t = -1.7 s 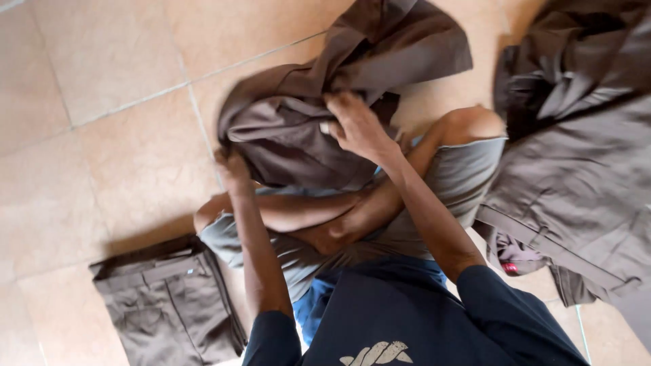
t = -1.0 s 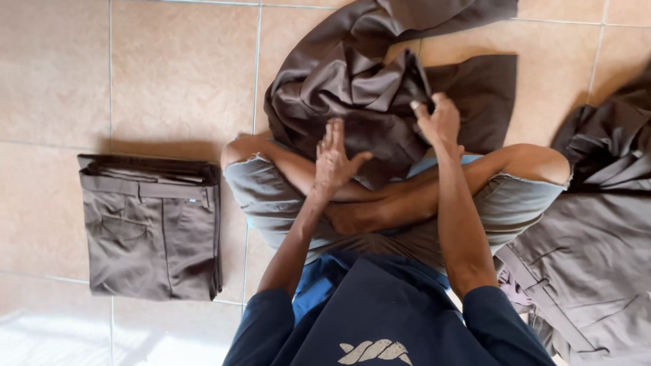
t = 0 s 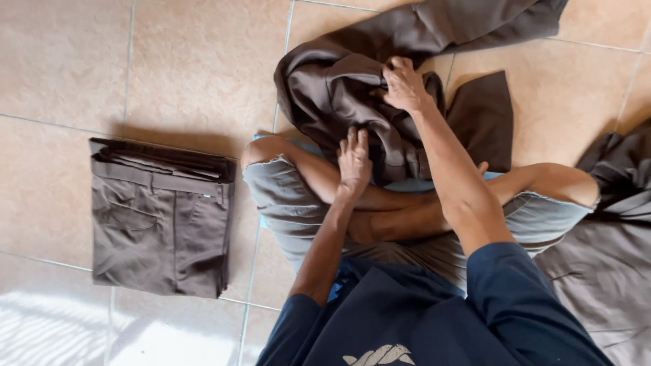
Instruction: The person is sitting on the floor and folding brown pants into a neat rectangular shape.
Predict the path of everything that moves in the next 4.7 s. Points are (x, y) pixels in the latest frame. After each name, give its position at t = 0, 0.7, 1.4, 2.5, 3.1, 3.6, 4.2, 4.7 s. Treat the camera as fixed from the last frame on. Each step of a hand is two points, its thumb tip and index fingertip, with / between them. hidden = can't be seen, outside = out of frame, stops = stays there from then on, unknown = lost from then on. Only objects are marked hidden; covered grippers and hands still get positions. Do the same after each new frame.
brown pants: (376, 86) (430, 82) (423, 100) (377, 109) (381, 106) (376, 115) stops
left hand: (362, 159)/(363, 130) (392, 97)/(346, 70) (393, 150)/(361, 137) (368, 146)/(366, 113) (372, 142)/(374, 136) (428, 127)/(410, 134) (358, 161)/(368, 135) (410, 191)/(410, 127)
right hand: (384, 94)/(384, 67) (401, 115)/(389, 121) (413, 120)/(447, 121) (398, 186)/(420, 188) (433, 160)/(441, 142) (442, 147)/(461, 134) (437, 171)/(441, 160) (437, 182)/(437, 170)

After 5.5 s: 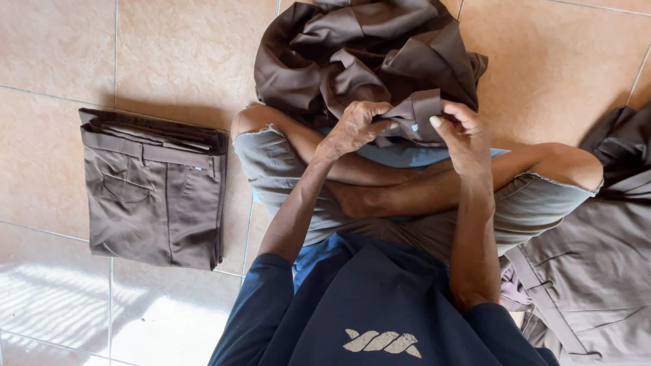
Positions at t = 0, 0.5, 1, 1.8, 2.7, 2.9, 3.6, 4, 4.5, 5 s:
left hand: (393, 129)/(401, 116) (386, 124)/(379, 70) (380, 130)/(373, 80) (406, 74)/(402, 37) (371, 19)/outside (333, 14)/(335, 19) (433, 57)/(438, 34) (436, 87)/(446, 69) (427, 75)/(432, 56) (416, 71)/(427, 57)
right hand: (432, 123)/(437, 111) (467, 110)/(467, 99) (473, 109)/(471, 98) (448, 91)/(460, 57) (471, 76)/(476, 60) (452, 115)/(475, 88) (458, 113)/(472, 106) (454, 117)/(464, 85) (436, 105)/(448, 58) (449, 94)/(448, 76)

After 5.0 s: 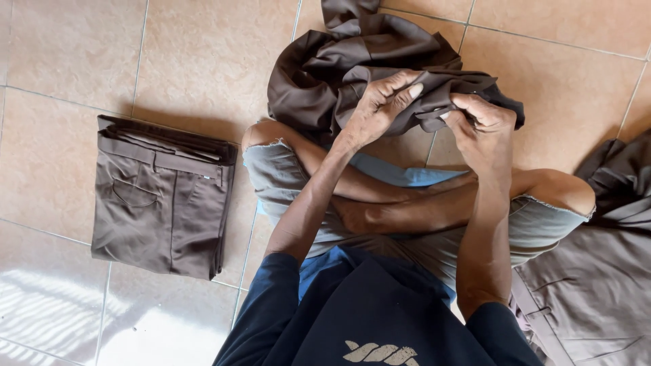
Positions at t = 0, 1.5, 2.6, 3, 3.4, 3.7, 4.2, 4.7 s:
brown pants: (376, 76) (430, 46) (426, 58) (427, 60) (428, 62) (430, 57) (430, 55) (414, 57)
left hand: (420, 91)/(431, 78) (295, 90)/(291, 90) (284, 81)/(278, 86) (288, 84)/(283, 90) (288, 84)/(284, 90) (285, 84)/(282, 88) (288, 79)/(266, 82) (419, 87)/(425, 63)
right hand: (451, 114)/(449, 97) (457, 122)/(468, 109) (455, 91)/(456, 84) (450, 103)/(447, 96) (452, 107)/(448, 99) (479, 86)/(473, 75) (463, 92)/(459, 88) (444, 86)/(435, 72)

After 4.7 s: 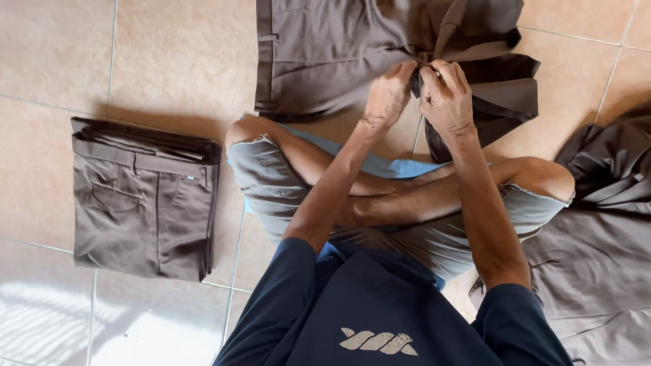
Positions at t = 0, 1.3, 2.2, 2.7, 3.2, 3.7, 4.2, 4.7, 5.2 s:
brown pants: (402, 53) (389, 29) (368, 55) (330, 45) (325, 41) (330, 35) (341, 46) (352, 46) (357, 46)
left hand: (408, 83)/(414, 59) (215, 48)/(211, 35) (320, 97)/(309, 60) (278, 71)/(256, 38) (426, 92)/(428, 82) (432, 66)/(435, 62) (331, 101)/(325, 90) (346, 90)/(341, 85) (447, 108)/(450, 103)
right hand: (433, 82)/(424, 69) (506, 54)/(519, 57) (463, 113)/(458, 110) (403, 124)/(405, 108) (471, 97)/(485, 97) (477, 90)/(486, 89) (496, 88)/(528, 66) (486, 72)/(488, 81) (477, 84)/(461, 114)

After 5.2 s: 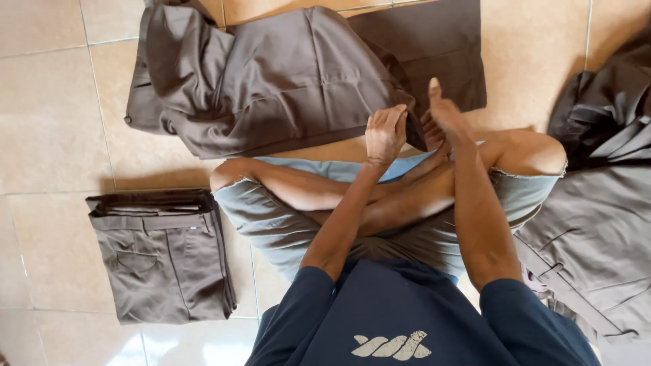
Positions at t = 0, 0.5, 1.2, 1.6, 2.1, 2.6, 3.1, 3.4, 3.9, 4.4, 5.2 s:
brown pants: (300, 79) (299, 85) (305, 82) (306, 87) (307, 87) (313, 80) (312, 82) (309, 88) (314, 81) (314, 87) (316, 87)
left hand: (404, 111)/(404, 105) (370, 132)/(368, 113) (325, 138)/(329, 136) (331, 144)/(335, 140) (343, 145)/(337, 144) (336, 119)/(306, 95) (344, 121)/(321, 97) (349, 122)/(321, 97) (348, 122)/(311, 96) (359, 132)/(335, 102) (386, 134)/(374, 106)
right hand: (424, 81)/(424, 109) (443, 77)/(458, 71) (454, 78)/(471, 82) (468, 61)/(474, 58) (469, 69)/(479, 66) (495, 66)/(504, 69) (368, 102)/(378, 69) (421, 85)/(454, 56) (436, 93)/(452, 60) (484, 88)/(510, 76) (486, 60)/(489, 61)

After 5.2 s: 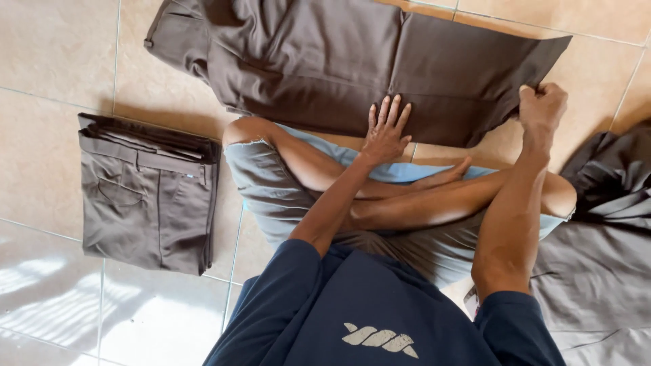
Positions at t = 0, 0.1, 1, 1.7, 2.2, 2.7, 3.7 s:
brown pants: (356, 66) (355, 64) (290, 69) (362, 59) (349, 57) (363, 62) (363, 55)
left hand: (412, 133)/(409, 102) (423, 121)/(415, 95) (288, 83)/(286, 80) (381, 65)/(369, 54) (350, 77)/(341, 72) (364, 81)/(349, 68) (361, 90)/(370, 64)
right hand: (529, 86)/(530, 88) (529, 81)/(530, 84) (396, 91)/(396, 92) (494, 98)/(498, 115) (478, 101)/(490, 105) (496, 98)/(508, 102) (500, 94)/(513, 103)

